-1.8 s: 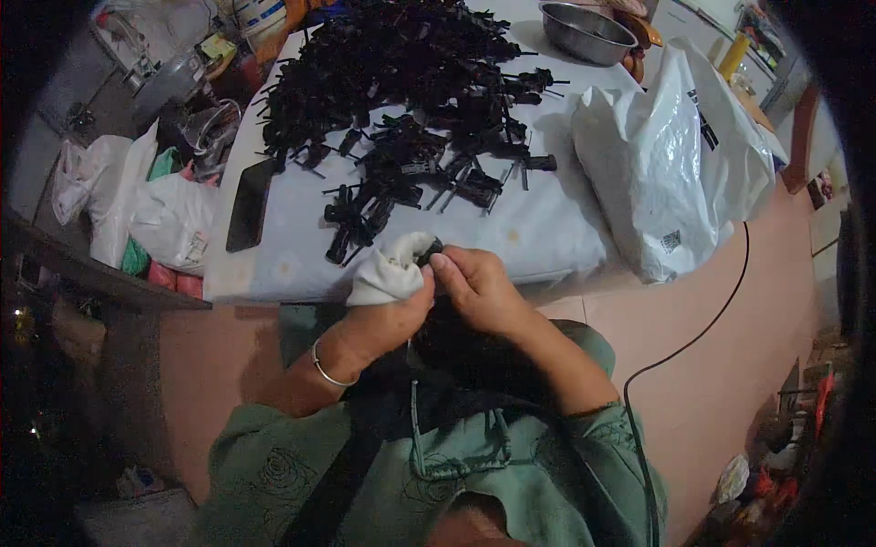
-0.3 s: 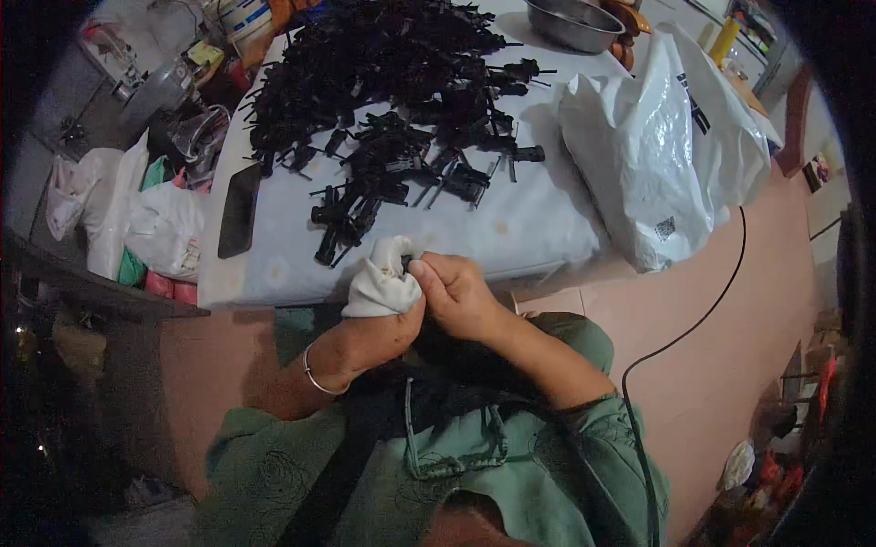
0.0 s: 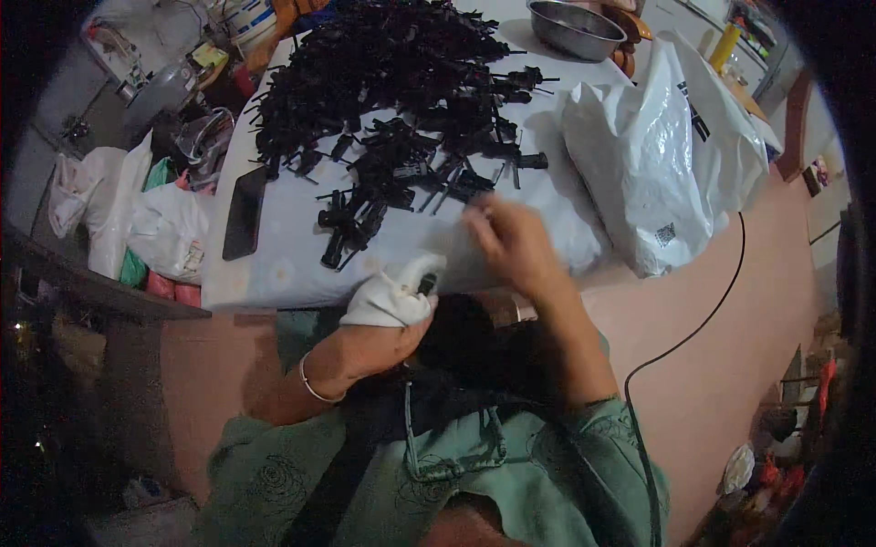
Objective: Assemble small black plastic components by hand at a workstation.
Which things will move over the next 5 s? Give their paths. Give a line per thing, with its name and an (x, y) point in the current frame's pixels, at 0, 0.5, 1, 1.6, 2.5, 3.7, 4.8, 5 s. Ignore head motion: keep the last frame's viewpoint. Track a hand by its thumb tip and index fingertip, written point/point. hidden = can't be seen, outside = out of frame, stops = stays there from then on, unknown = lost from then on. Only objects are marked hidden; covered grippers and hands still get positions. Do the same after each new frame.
black plastic component: (472, 185) (481, 221) (443, 253) (428, 261) (426, 257) stops
left hand: (428, 298)/(432, 282) (434, 251)/(430, 226) (443, 265)/(438, 242) (432, 272)/(424, 252) (429, 271)/(424, 241) (421, 278)/(419, 245) (419, 277)/(425, 252) (423, 278)/(431, 253)
right hand: (471, 221)/(477, 213) (487, 238)/(486, 226) (452, 257)/(463, 250) (439, 264)/(450, 273) (440, 261)/(451, 279) (433, 266)/(443, 274) (440, 275)/(443, 270) (434, 275)/(442, 278)

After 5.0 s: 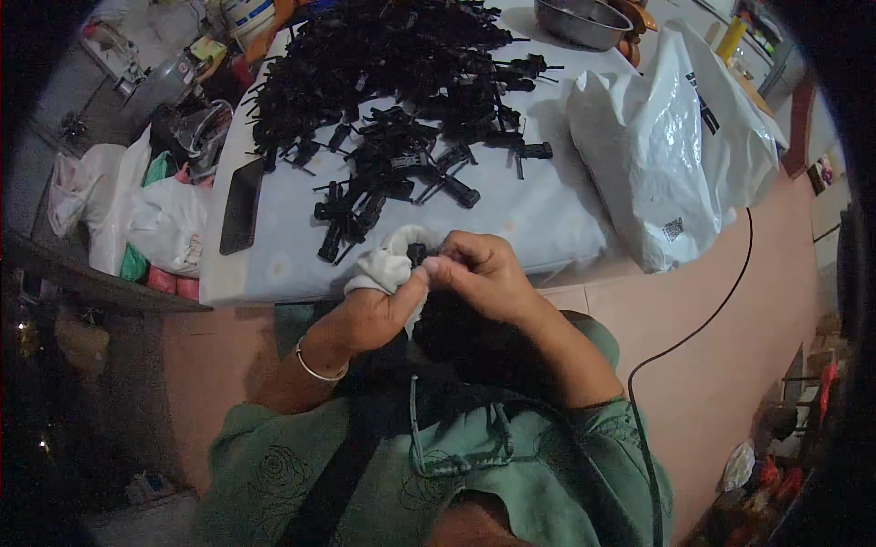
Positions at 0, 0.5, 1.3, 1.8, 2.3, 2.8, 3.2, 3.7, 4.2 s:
black plastic component: (458, 190) (458, 190) (458, 190) (424, 263) (429, 242) (423, 248) (418, 258) (411, 257) (416, 264)
left hand: (421, 272)/(429, 246) (421, 277)/(420, 252) (419, 299)/(419, 276) (398, 240)/(424, 245) (429, 264)/(429, 240) (426, 263)/(423, 240) (424, 272)/(422, 247) (414, 274)/(411, 247) (413, 277)/(411, 249)
right hand: (432, 269)/(441, 272) (417, 264)/(426, 282) (426, 249)/(444, 259) (455, 266)/(445, 234) (434, 256)/(450, 257) (425, 252)/(436, 269) (425, 258)/(435, 278) (429, 262)/(432, 290) (417, 267)/(420, 288)

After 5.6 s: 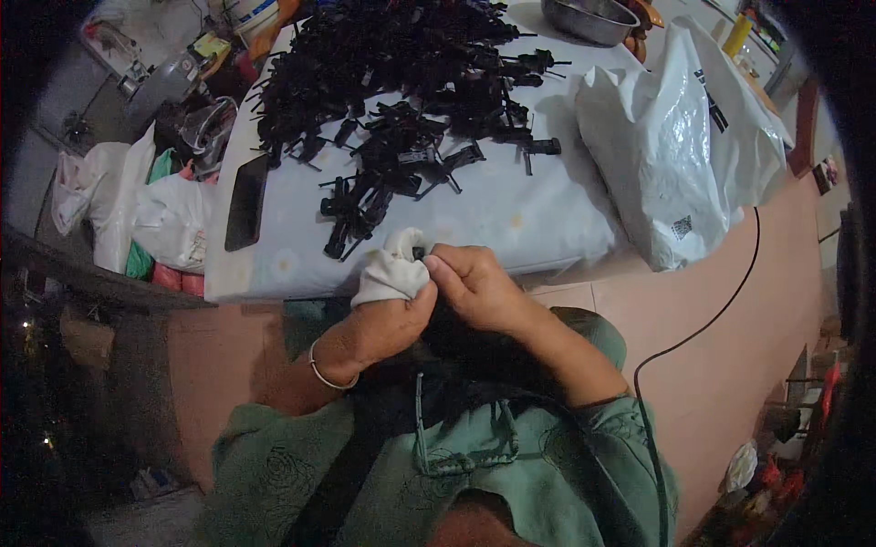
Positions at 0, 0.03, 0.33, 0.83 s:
black plastic component: (419, 253) (419, 252) (427, 272) hidden
black plastic component: (463, 157) (463, 157) (463, 157) (494, 188)
left hand: (423, 275)/(423, 241) (425, 274)/(424, 241) (433, 286)/(432, 254) (418, 235)/(415, 211)
right hand: (426, 263)/(438, 275) (424, 262)/(436, 273) (457, 208)/(470, 210) (500, 201)/(503, 200)

